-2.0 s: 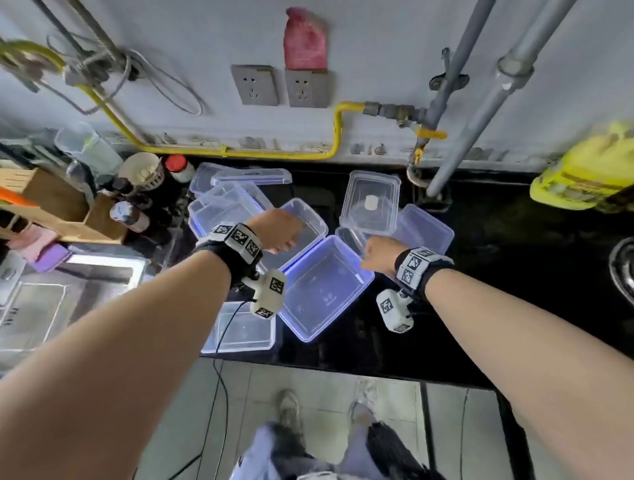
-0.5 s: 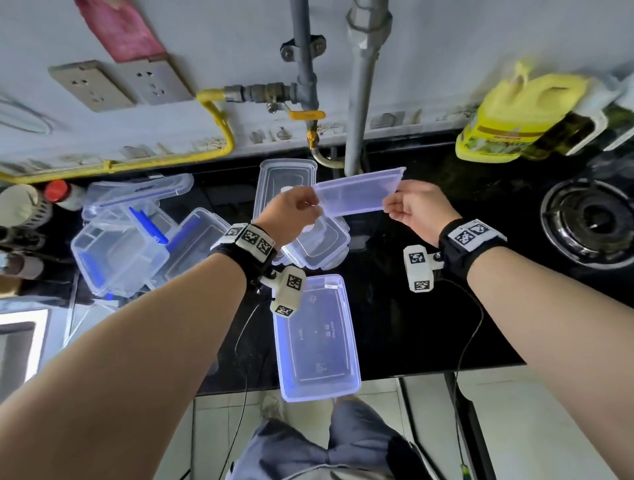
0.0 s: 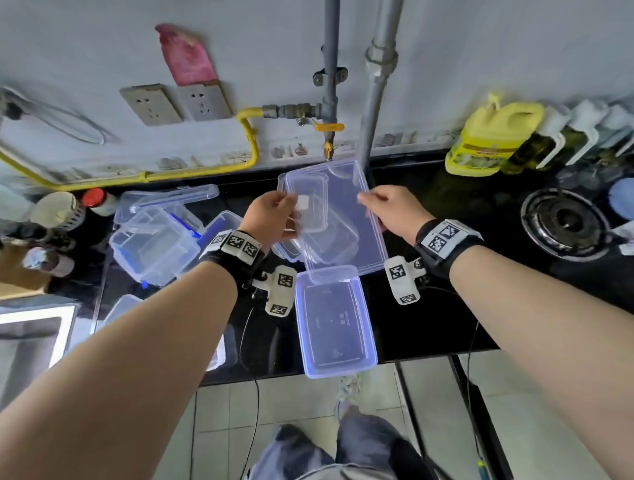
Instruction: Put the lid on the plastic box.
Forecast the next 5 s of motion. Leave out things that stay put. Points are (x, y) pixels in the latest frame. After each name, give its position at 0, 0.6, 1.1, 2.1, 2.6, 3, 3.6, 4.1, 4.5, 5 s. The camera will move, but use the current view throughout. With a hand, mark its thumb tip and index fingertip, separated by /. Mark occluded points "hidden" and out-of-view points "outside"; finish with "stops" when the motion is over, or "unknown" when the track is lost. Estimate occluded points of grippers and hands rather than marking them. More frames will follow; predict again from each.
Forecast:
purple plastic box: (335, 323) (335, 323) (335, 323) (335, 321) (334, 321) (336, 322) (339, 318) (346, 322) (370, 315) (431, 320)
purple plastic lid: (335, 218) (332, 318) (336, 319) (336, 319) (335, 321) (337, 322) (339, 316) (347, 320) (372, 313) (434, 317)
left hand: (294, 198)/(298, 207) (292, 296)/(295, 304) (295, 301)/(295, 314) (319, 321)/(290, 283) (328, 357)/(304, 356) (328, 353)/(314, 369) (330, 352)/(311, 279) (314, 334)/(305, 310) (338, 301)/(301, 297) (390, 296)/(382, 302)
right hand: (360, 193)/(364, 209) (361, 281)/(370, 294) (361, 288)/(370, 304) (350, 324)/(369, 302) (360, 360)/(366, 348) (357, 359)/(375, 362) (352, 336)/(355, 269) (368, 286)/(377, 262) (392, 288)/(399, 270) (445, 278)/(449, 277)

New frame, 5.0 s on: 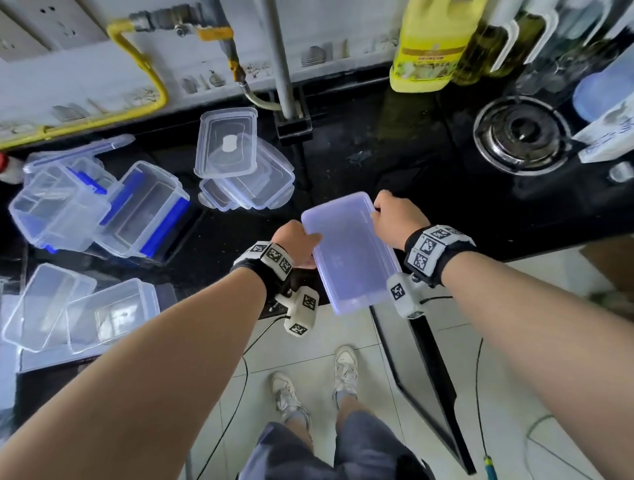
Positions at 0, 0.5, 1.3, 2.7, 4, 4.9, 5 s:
purple plastic box: (352, 255) (355, 247) (313, 243) stops
purple plastic lid: (352, 251) (354, 242) (315, 238) stops
clear box with blue clips: (59, 208) (59, 208) (58, 208) (239, 268) stops
clear lid with blue label: (228, 143) (228, 143) (228, 143) (228, 143) (191, 136) (232, 258) (233, 260)
left hand: (319, 236)/(312, 244) (256, 230)/(253, 227) (8, 237)/(14, 247) (199, 260)/(191, 274) (139, 132)/(133, 124) (189, 258)/(177, 253) (189, 259)/(179, 255)
right hand: (377, 211)/(384, 209) (330, 185)/(342, 177) (92, 212)/(103, 220) (242, 239)/(263, 242) (209, 130)/(209, 126) (233, 248)/(250, 233) (235, 248)/(252, 232)

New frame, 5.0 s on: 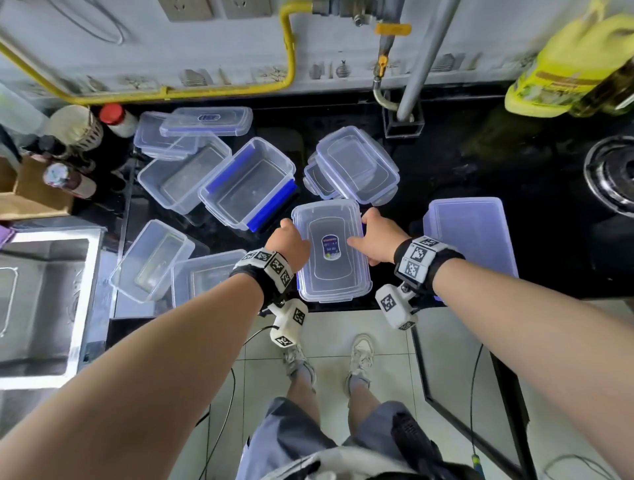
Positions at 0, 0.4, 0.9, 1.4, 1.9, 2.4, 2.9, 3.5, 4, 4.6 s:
clear box with blue clips: (333, 257) (333, 257) (332, 254) (345, 256) (372, 254) stops
clear lid with blue label: (331, 248) (332, 250) (332, 249) (346, 252) (373, 249) stops
large clear plastic box: (183, 174) (183, 174) (183, 174) (183, 174) (183, 174) (183, 174) (183, 174) (183, 174) (189, 175) (161, 171)
large clear lid with flaps: (358, 164) (358, 164) (358, 164) (358, 164) (358, 164) (358, 162) (349, 148) (269, 146) (234, 175) (234, 173)
left hand: (300, 241)/(288, 235) (306, 240)/(291, 234) (310, 242)/(296, 250) (319, 244)/(314, 257) (318, 206)/(312, 222) (325, 191)/(325, 193) (338, 184)/(334, 182) (248, 155)/(247, 160) (149, 178)/(135, 167) (111, 168)/(103, 170)
right hand: (350, 239)/(365, 225) (354, 241)/(367, 231) (349, 243)/(359, 248) (370, 246)/(381, 250) (388, 189)/(395, 192) (372, 184)/(398, 169) (374, 165)/(377, 168) (293, 142)/(290, 146) (257, 163)/(254, 165) (257, 164)/(253, 166)

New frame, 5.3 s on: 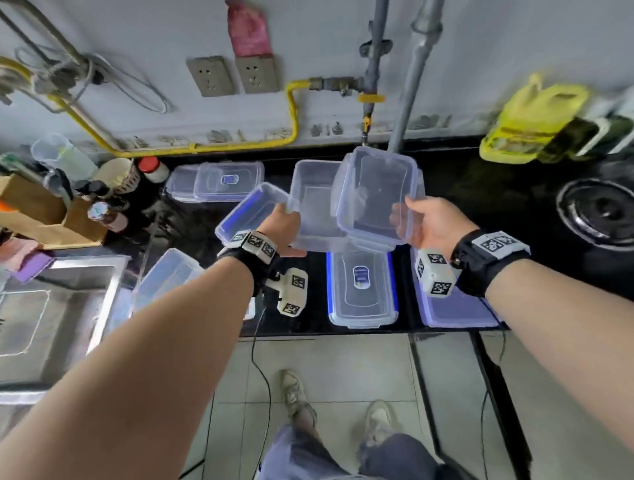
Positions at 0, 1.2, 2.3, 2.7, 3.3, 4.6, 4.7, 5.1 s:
large clear plastic box: (325, 206) (458, 266) (456, 270) (454, 270) (451, 268) (449, 268) (449, 266) (454, 271)
large clear lid with flaps: (378, 198) (465, 259) (462, 264) (459, 264) (455, 263) (451, 262) (451, 261) (456, 267)
left hand: (307, 212)/(299, 223) (446, 248)/(430, 262) (446, 257)/(437, 271) (446, 255)/(411, 250) (445, 256)/(422, 250) (473, 325)/(468, 255) (468, 319)/(468, 255) (450, 269)/(430, 279)
right hand: (405, 200)/(397, 204) (499, 249)/(504, 263) (498, 259)/(501, 265) (495, 261)/(513, 279) (494, 260)/(489, 257) (494, 262)/(483, 257) (494, 261)/(481, 257) (508, 269)/(497, 274)

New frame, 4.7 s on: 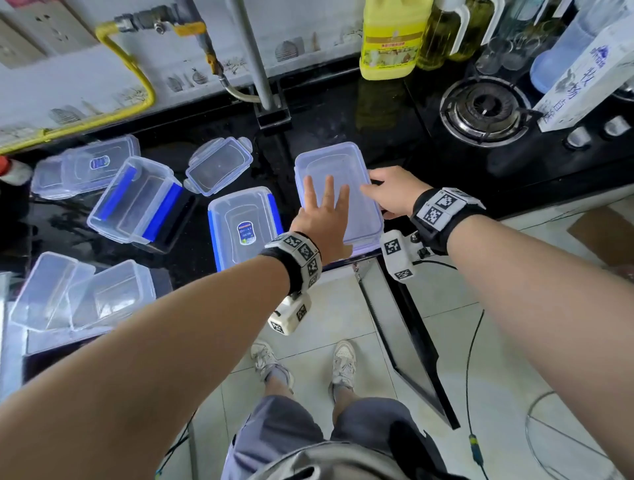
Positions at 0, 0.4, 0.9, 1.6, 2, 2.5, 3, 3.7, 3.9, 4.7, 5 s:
large clear plastic box: (338, 201) (344, 205) (350, 189) stops
large clear lid with flaps: (338, 195) (344, 200) (351, 184) stops
clear box with blue clips: (136, 201) (136, 201) (136, 201) (129, 199) (159, 209) (161, 206) (142, 202) (134, 205) (134, 205) (141, 205) (145, 205)
clear lid with blue label: (99, 163) (99, 163) (99, 163) (99, 163) (99, 163) (94, 160) (62, 162) (127, 153) (133, 164) (146, 201) (149, 202)
left hand: (352, 249)/(341, 185) (323, 203)/(305, 218) (284, 187)/(277, 212) (81, 209)/(82, 217) (113, 201)/(118, 217) (95, 190)/(107, 157) (48, 160)/(64, 159) (86, 167)/(91, 127) (94, 151)/(111, 168) (128, 194)/(113, 209) (131, 195)/(130, 204)
right hand: (363, 185)/(355, 184) (380, 190)/(375, 197) (355, 161)/(361, 163) (143, 194)/(147, 198) (166, 187)/(183, 179) (180, 189)/(190, 190) (165, 177)/(180, 180) (160, 150)/(149, 152) (160, 159)/(150, 159) (168, 189)/(183, 196) (166, 195)/(187, 194)

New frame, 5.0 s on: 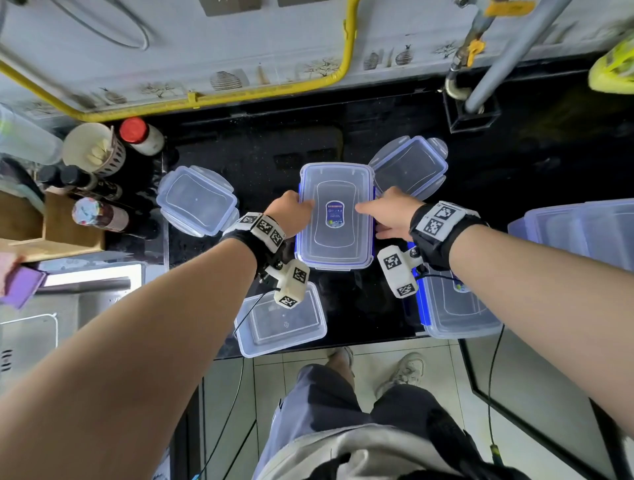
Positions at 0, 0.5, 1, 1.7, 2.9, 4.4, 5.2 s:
clear box with blue clips: (335, 220) (335, 218) (415, 211) (504, 296) (526, 280) stops
clear lid with blue label: (335, 215) (335, 213) (412, 202) (500, 285) (532, 272) stops
small clear plastic box: (280, 321) (280, 321) (280, 321) (280, 321) (282, 324) (326, 233) (327, 244)
small clear lid with flaps: (409, 167) (409, 167) (409, 167) (409, 167) (409, 167) (397, 152) (296, 168)
left hand: (310, 200)/(303, 209) (309, 200)/(300, 217) (367, 190)/(360, 214) (489, 277)/(435, 269) (258, 335)/(239, 334) (297, 196)/(277, 178) (265, 165)/(257, 172)
right hand: (357, 209)/(368, 207) (356, 210)/(369, 213) (439, 188)/(471, 199) (553, 269)/(570, 292) (322, 309)/(330, 315) (376, 171)/(382, 171) (319, 158)/(323, 165)

